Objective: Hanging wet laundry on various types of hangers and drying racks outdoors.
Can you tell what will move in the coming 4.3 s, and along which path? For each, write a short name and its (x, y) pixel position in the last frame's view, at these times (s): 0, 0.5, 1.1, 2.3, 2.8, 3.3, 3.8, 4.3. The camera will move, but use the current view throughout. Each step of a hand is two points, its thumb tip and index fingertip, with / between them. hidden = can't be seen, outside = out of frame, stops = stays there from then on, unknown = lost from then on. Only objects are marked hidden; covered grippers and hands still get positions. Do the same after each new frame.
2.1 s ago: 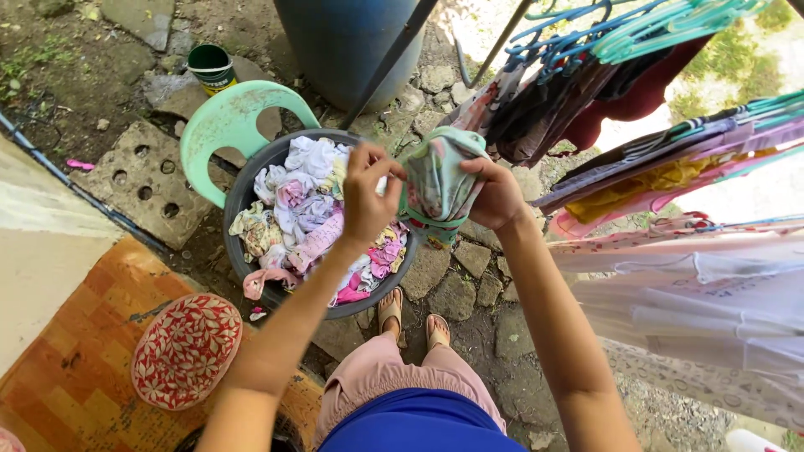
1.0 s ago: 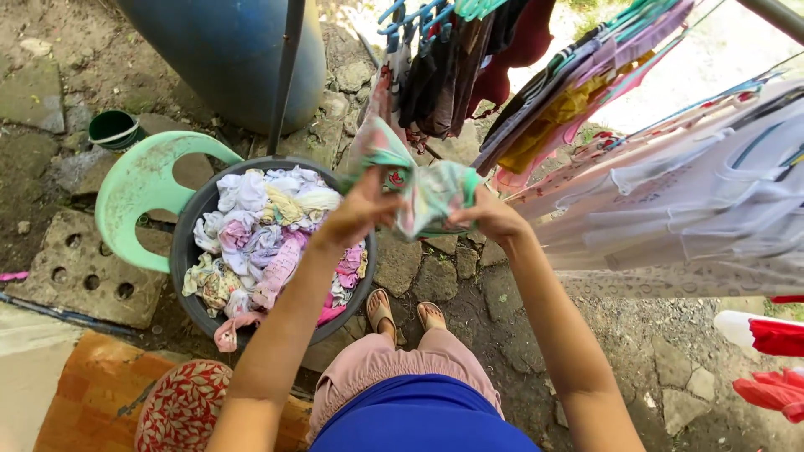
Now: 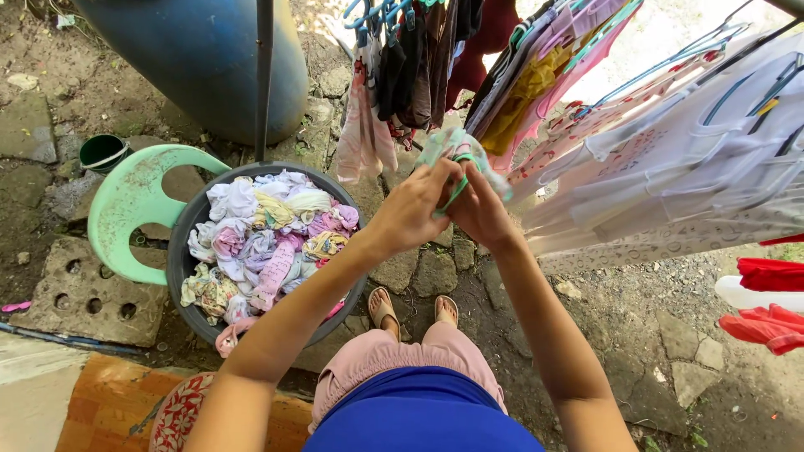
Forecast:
green floral underwear: (460, 163) (437, 191) (448, 173) (372, 130) (368, 140) (458, 173) (441, 168) (384, 172)
mint green plastic hanger with bow: hidden hidden hidden outside (515, 87) (505, 83) (509, 70) (391, 80)
left hand: (451, 217)/(458, 176) (365, 116)/(381, 131) (367, 131)/(373, 111) (340, 86)/(333, 80) (377, 73)/(379, 57) (446, 125)/(455, 96) (444, 94)/(454, 91) (330, 110)/(345, 109)
right hand: (472, 165)/(446, 169) (484, 232)/(486, 188) (529, 177)/(520, 169) outside (561, 99)/(554, 115) (580, 66)/(578, 69) (541, 137)/(577, 134) (432, 151)/(426, 154)

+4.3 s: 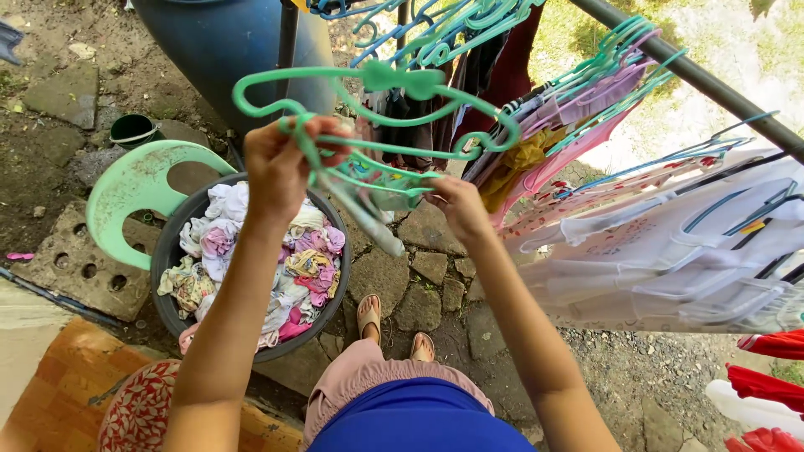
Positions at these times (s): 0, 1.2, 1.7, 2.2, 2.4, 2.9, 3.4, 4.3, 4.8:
green floral underwear: (371, 191) (409, 238) (465, 249) (500, 302) (495, 277) (519, 202) (541, 178) (517, 170) (517, 170)
mint green plastic hanger with bow: (383, 107) (427, 220) (519, 260) (539, 279) (552, 263) (589, 164) (592, 132) (526, 148) (526, 148)
bunch of hangers with lilac, yellow and pink garments: (546, 132) (546, 132) (546, 132) (562, 136) (533, 142) (511, 125) (496, 128) stops
left hand: (316, 124)/(334, 126) (411, 162)/(410, 166) (472, 197)/(486, 196) (589, 114)/(579, 88) (564, 81)/(550, 61) (538, 51)/(515, 49) (510, 38)/(509, 25) (306, 126)/(304, 110) (193, 281)/(195, 273)
right hand: (429, 180)/(424, 181) (460, 220)/(469, 202) (568, 272)/(519, 270) (564, 292)/(537, 286) (581, 269)/(552, 257) (624, 141)/(597, 132) (625, 99)/(599, 99) (455, 122)/(492, 92) (303, 222)/(289, 195)

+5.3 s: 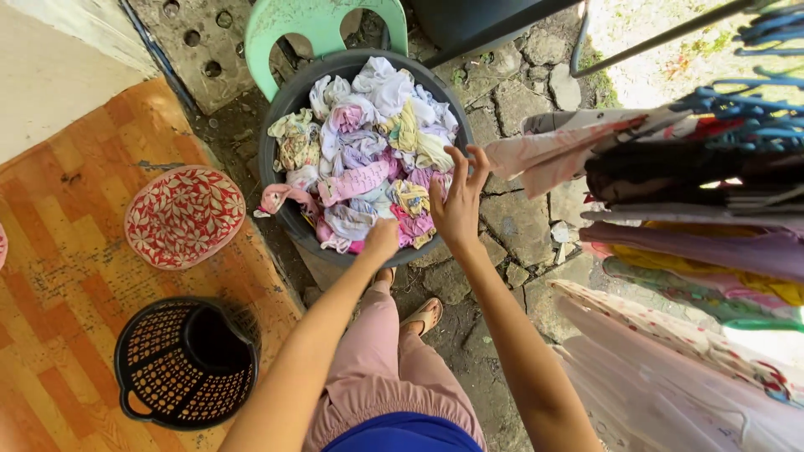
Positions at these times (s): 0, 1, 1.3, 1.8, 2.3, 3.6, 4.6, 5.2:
white underwear: hidden (382, 214) (413, 209) (399, 173) (439, 108) (603, 403) outside outside
left hand: (395, 228)/(398, 225) (379, 203)/(375, 198) (411, 194)/(404, 185) (380, 103)/(370, 128) (342, 31)/(364, 74) (639, 406)/(620, 403) outside outside
right hand: (434, 180)/(448, 149) (447, 177)/(469, 146) (442, 203)/(434, 148) (414, 215)/(444, 142) (434, 181)/(441, 147) (668, 423)/(673, 376) outside (637, 431)/(628, 419)

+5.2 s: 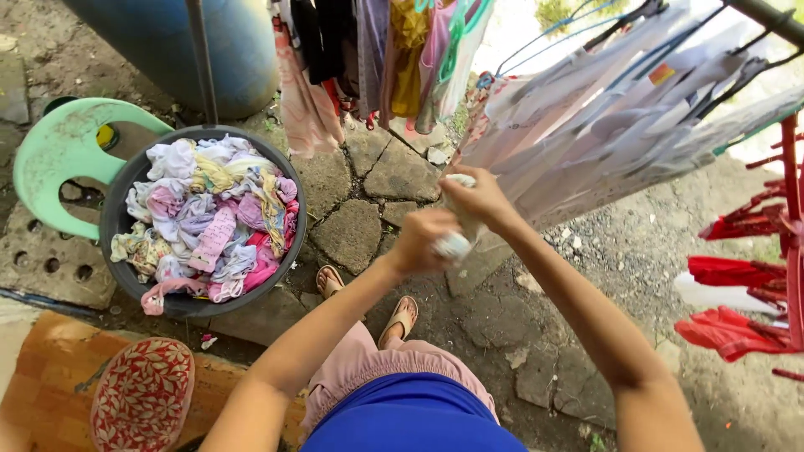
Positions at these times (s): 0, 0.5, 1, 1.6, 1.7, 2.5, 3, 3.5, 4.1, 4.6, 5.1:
white underwear: (456, 216) (393, 180) (389, 178) (353, 158) (355, 149) (334, 80) (331, 104) (360, 109) (371, 138) (391, 141) (434, 155)
black plastic hanger: hidden hidden hidden hidden hidden hidden outside outside outside outside (354, 74)
left hand: (463, 249)/(457, 238) (379, 143)/(415, 151) (372, 103)/(390, 97) (223, 91)/(251, 90) (216, 74)/(253, 67) (320, 50)/(328, 10) (282, 51)/(293, 41) outside outside (247, 42)/(243, 42) (384, 134)/(386, 132)
right hand: (443, 189)/(444, 190) (417, 204)/(413, 172) (408, 201)/(420, 167) (489, 151)/(466, 138) (493, 139)/(459, 131) (350, 105)/(360, 101) (395, 112)/(386, 85) (387, 111)/(403, 82) (411, 133)/(428, 110) (419, 140)/(444, 107) (458, 154)/(478, 114)

